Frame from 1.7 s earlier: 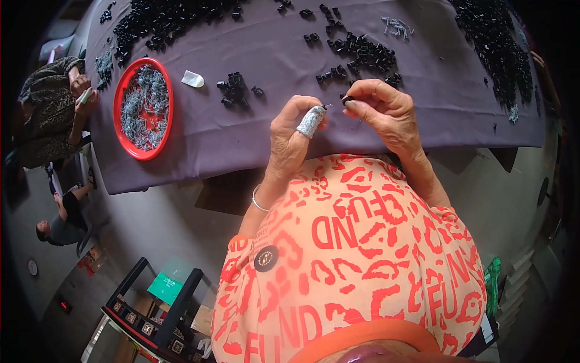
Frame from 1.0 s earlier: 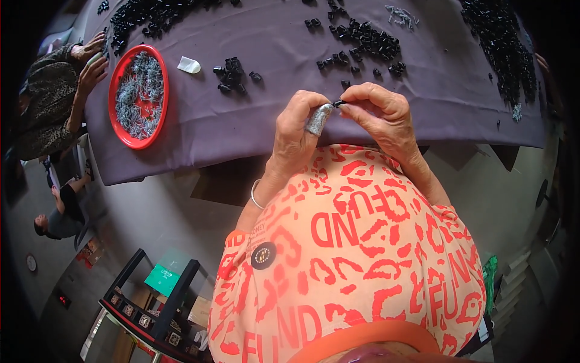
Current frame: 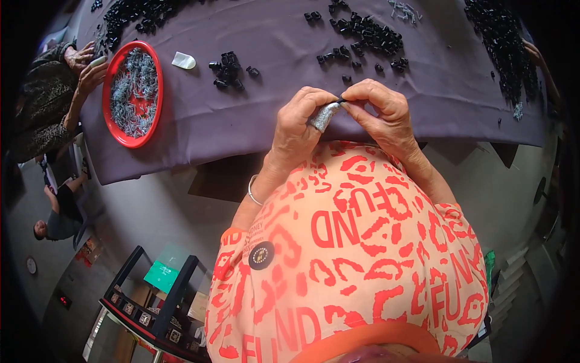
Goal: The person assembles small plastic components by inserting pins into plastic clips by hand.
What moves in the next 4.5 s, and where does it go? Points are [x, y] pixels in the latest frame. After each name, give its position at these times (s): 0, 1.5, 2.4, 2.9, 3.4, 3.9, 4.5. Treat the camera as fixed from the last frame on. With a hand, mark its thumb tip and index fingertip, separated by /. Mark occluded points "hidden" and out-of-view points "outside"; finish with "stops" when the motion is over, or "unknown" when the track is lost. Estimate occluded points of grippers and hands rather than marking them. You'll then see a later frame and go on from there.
black plastic clip half: [313, 17] [313, 17] [313, 17] [313, 17] [313, 17] [302, 16] [301, 41]
left hand: [332, 108]/[333, 98] [328, 109]/[325, 93] [253, 74]/[250, 66] [324, 97]/[325, 87] [324, 69]/[327, 54] [302, 26]/[295, 13] [291, 49]/[295, 41]
right hand: [348, 105]/[345, 97] [298, 122]/[285, 87] [367, 59]/[363, 51] [369, 18]/[372, 16] [389, 33]/[388, 27] [396, 54]/[397, 51] [366, 61]/[365, 57]

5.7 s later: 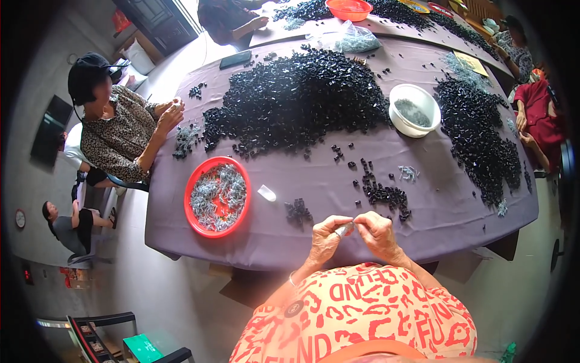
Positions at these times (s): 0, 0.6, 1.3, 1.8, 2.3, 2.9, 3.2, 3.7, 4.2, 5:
black plastic clip half: [352, 222] [351, 231] [355, 234] [356, 231] [358, 233] [357, 234] [356, 233] [358, 232] stops
black plastic clip half: hidden hidden hidden hidden hidden hidden hidden [362, 187] [373, 203] [371, 225]
left hand: [347, 228]/[351, 220] [347, 233]/[348, 227] [350, 235]/[350, 228] [349, 233]/[350, 227] [351, 234]/[354, 229] [351, 236]/[353, 232] [349, 234]/[351, 232] [352, 236]/[353, 232] [351, 233]/[352, 229] [357, 234]/[356, 230]
right hand: [359, 224]/[358, 220] [357, 234]/[356, 231] [360, 235]/[358, 232] [362, 237]/[361, 231] [363, 238]/[363, 233] [363, 236]/[361, 232] [368, 199]/[368, 192] [364, 191]/[363, 185] [377, 206]/[372, 196] [372, 228]/[371, 221]

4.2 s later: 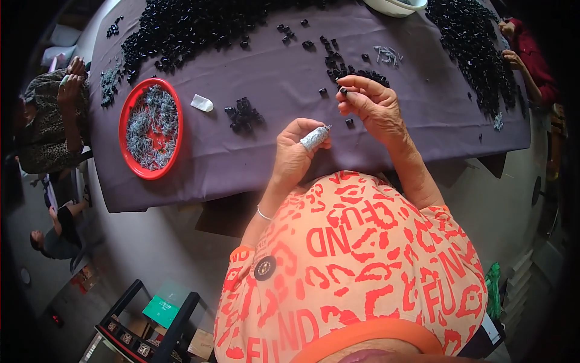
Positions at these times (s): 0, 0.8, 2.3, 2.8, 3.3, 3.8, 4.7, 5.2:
black plastic clip half: [343, 91] [345, 120] [329, 133] hidden hidden hidden hidden hidden
left hand: [319, 132]/[319, 125] [326, 133]/[325, 126] [315, 134]/[319, 121] [330, 132]/[328, 130] [321, 141]/[325, 138] [314, 138]/[317, 129] [318, 98]/[315, 91] [315, 105]/[315, 96]
right hand: [349, 93]/[340, 81] [347, 123]/[344, 114] [335, 134]/[331, 127] [338, 137]/[335, 125] [307, 158]/[299, 122] [348, 124]/[350, 115] [381, 65]/[380, 61] [377, 62]/[375, 59]

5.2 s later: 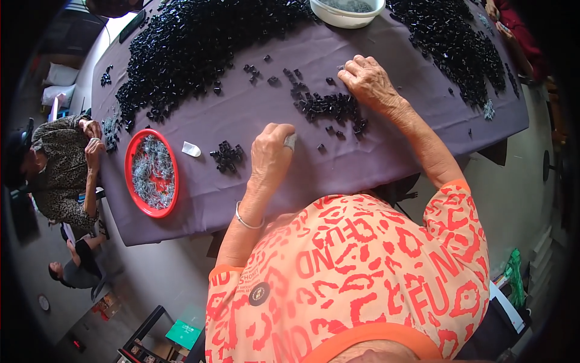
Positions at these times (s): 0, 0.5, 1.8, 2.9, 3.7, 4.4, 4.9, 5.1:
black plastic clip half: hidden [297, 142] [304, 150] [296, 156] [296, 154] [301, 157] stops
small metal spring pin: hidden [331, 108] [306, 149] [299, 155] [300, 153] [305, 157] stops
left hand: [291, 136]/[290, 127] [290, 147]/[291, 139] [300, 154]/[301, 148] [288, 161]/[290, 154] [289, 160]/[290, 152] [291, 161]/[293, 155] [295, 162]/[297, 155] [296, 161]/[299, 155]
right hand: [346, 79]/[344, 76] [336, 106]/[333, 101] [313, 149]/[310, 147] [336, 127]/[331, 120] [329, 142]/[323, 136] [307, 95]/[302, 88] [304, 103]/[297, 97] [274, 81]/[265, 69]

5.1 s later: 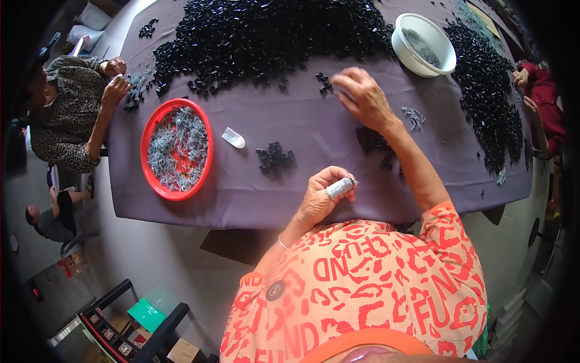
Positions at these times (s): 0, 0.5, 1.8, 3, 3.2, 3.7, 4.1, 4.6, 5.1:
black plastic clip half: hidden hidden hidden hidden hidden hidden [350, 107] [371, 131] [373, 161]
right hand: [339, 97]/[334, 83] [301, 95]/[291, 80] [323, 121]/[312, 104] [369, 115]/[362, 105] [367, 111]/[362, 103] [349, 110]/[347, 100] [350, 111]/[351, 101] [371, 138]/[367, 123] [373, 166]/[370, 155]

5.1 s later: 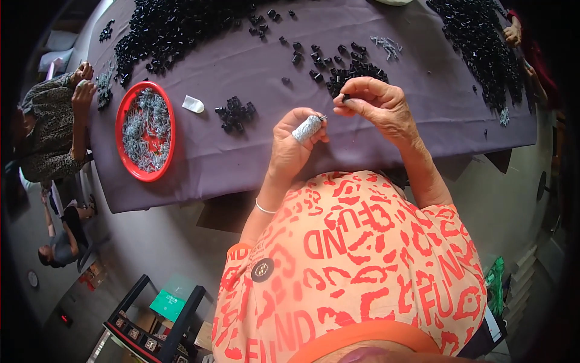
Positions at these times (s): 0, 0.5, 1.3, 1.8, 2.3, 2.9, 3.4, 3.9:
black plastic clip half: [323, 118] [328, 120] [335, 131] [334, 128] [329, 127] [322, 129] hidden hidden
small metal spring pin: [325, 118] [333, 118] [338, 130] hidden hidden hidden hidden hidden
black plastic clip half: [345, 98] [349, 115] [343, 129] [340, 127] [332, 126] [326, 129] hidden hidden
left hand: [309, 121]/[314, 115] [321, 123]/[322, 116] [331, 137]/[328, 128] [330, 134]/[328, 127] [324, 132]/[325, 126] [314, 135]/[315, 127] [325, 129]/[322, 129] [309, 142]/[312, 132]
right hand: [346, 103]/[341, 91] [354, 117]/[350, 109] [349, 134]/[347, 125] [345, 134]/[343, 125] [339, 130]/[334, 122] [333, 130]/[329, 115] [335, 134]/[325, 117] [300, 163]/[286, 129]

